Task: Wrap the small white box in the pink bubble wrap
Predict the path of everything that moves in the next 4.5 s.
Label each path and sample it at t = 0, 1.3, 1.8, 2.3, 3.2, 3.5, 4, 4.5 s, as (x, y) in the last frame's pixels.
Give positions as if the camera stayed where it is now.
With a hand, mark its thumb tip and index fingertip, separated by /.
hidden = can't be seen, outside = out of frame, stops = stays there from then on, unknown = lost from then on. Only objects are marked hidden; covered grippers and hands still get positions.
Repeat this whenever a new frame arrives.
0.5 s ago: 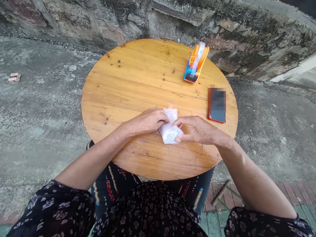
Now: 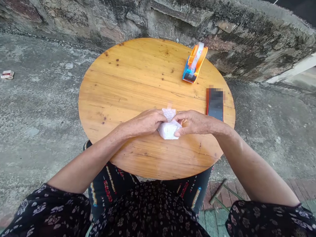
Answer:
pink bubble wrap: (169, 124) (172, 122) (171, 121) (171, 120) (169, 129) (169, 133) (169, 136) (170, 137)
small white box: (169, 130) (172, 127) (171, 121) (170, 122) (168, 130) (169, 133) (169, 135) (170, 136)
piece of clear tape: (169, 107) (175, 106) (174, 107) (173, 106) (171, 116) (171, 120) (172, 122) (173, 123)
left hand: (163, 122)/(169, 128) (172, 134)/(178, 119) (173, 126)/(174, 115) (174, 115)/(171, 117) (168, 122)/(164, 111) (165, 130)/(163, 119) (166, 133)/(167, 125) (166, 135)/(167, 125)
right hand: (176, 135)/(172, 130) (175, 128)/(172, 129) (172, 128)/(170, 116) (172, 117)/(172, 118) (171, 125)/(171, 126) (172, 133)/(170, 130) (172, 136)/(171, 133) (172, 137)/(170, 135)

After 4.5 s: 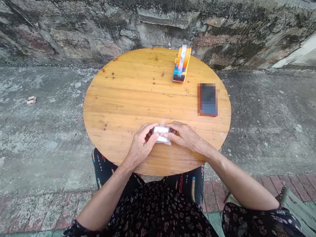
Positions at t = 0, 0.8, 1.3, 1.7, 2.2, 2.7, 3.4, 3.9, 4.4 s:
left hand: (158, 134)/(159, 125) (160, 139)/(159, 125) stops
right hand: (163, 135)/(164, 133) (170, 123)/(166, 123) (166, 121)/(160, 121) (163, 125)/(161, 121) (163, 119)/(161, 117) (164, 120)/(162, 117) (165, 123)/(159, 119) (163, 124)/(159, 121) (163, 124)/(159, 123)

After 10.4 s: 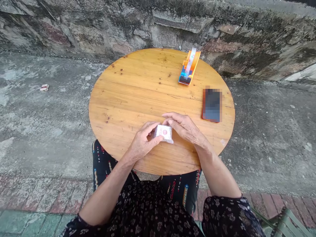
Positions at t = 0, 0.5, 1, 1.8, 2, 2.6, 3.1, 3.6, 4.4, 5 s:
left hand: (163, 136)/(162, 124) (163, 137)/(162, 124) (163, 137)/(162, 123) (162, 136)/(161, 122) (161, 138)/(159, 121) (159, 139)/(161, 123) (151, 143)/(154, 130) (154, 141)/(157, 132) (151, 140)/(154, 140) (151, 141)/(152, 131)
right hand: (169, 120)/(161, 118) (169, 120)/(161, 118) (170, 120)/(162, 117) (177, 116)/(172, 111) (176, 126)/(173, 117) (169, 142)/(169, 123) (176, 143)/(175, 142) (172, 139)/(171, 141) (173, 143)/(172, 143) (173, 144)/(174, 136)

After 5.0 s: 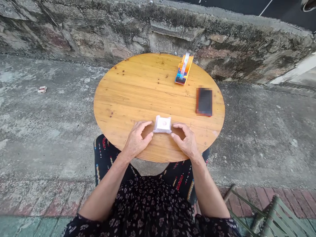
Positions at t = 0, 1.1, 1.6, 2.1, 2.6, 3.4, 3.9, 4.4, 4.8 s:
left hand: (152, 133)/(153, 123) (157, 128)/(158, 120) (157, 129)/(158, 120) (154, 130)/(157, 125) (155, 131)/(155, 123) (155, 130)/(155, 122) (155, 130)/(155, 122) (156, 123)/(156, 118) (157, 123)/(158, 118)
right hand: (172, 134)/(173, 127) (170, 137)/(169, 125) (170, 136)/(169, 126) (171, 136)/(169, 127) (170, 136)/(169, 128) (173, 135)/(171, 130) (174, 133)/(171, 132) (175, 132)/(173, 132) (178, 114)/(176, 115)

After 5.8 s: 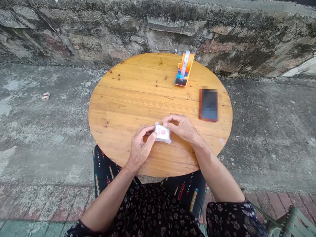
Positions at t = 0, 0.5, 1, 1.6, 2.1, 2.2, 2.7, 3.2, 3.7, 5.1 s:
small white box: (162, 132) (162, 132) (161, 132) (161, 132) (161, 133) (161, 134) (160, 136) (160, 137) (160, 138) (158, 142)
piece of clear tape: hidden hidden hidden hidden hidden hidden (166, 125) (168, 119) (171, 118) (189, 110)
left hand: (155, 133)/(156, 128) (156, 133)/(157, 128) (155, 133)/(157, 129) (162, 139)/(158, 126) (162, 140)/(156, 124) (163, 140)/(156, 124) (162, 141)/(157, 126) (163, 142)/(158, 126) (162, 141)/(159, 129) (160, 141)/(159, 133)
right hand: (163, 124)/(163, 125) (164, 124)/(164, 126) (164, 121)/(165, 125) (165, 121)/(166, 125) (167, 121)/(168, 125) (167, 122)/(168, 126) (170, 120)/(169, 123) (172, 118)/(171, 122) (175, 116)/(174, 119) (195, 108)/(190, 108)

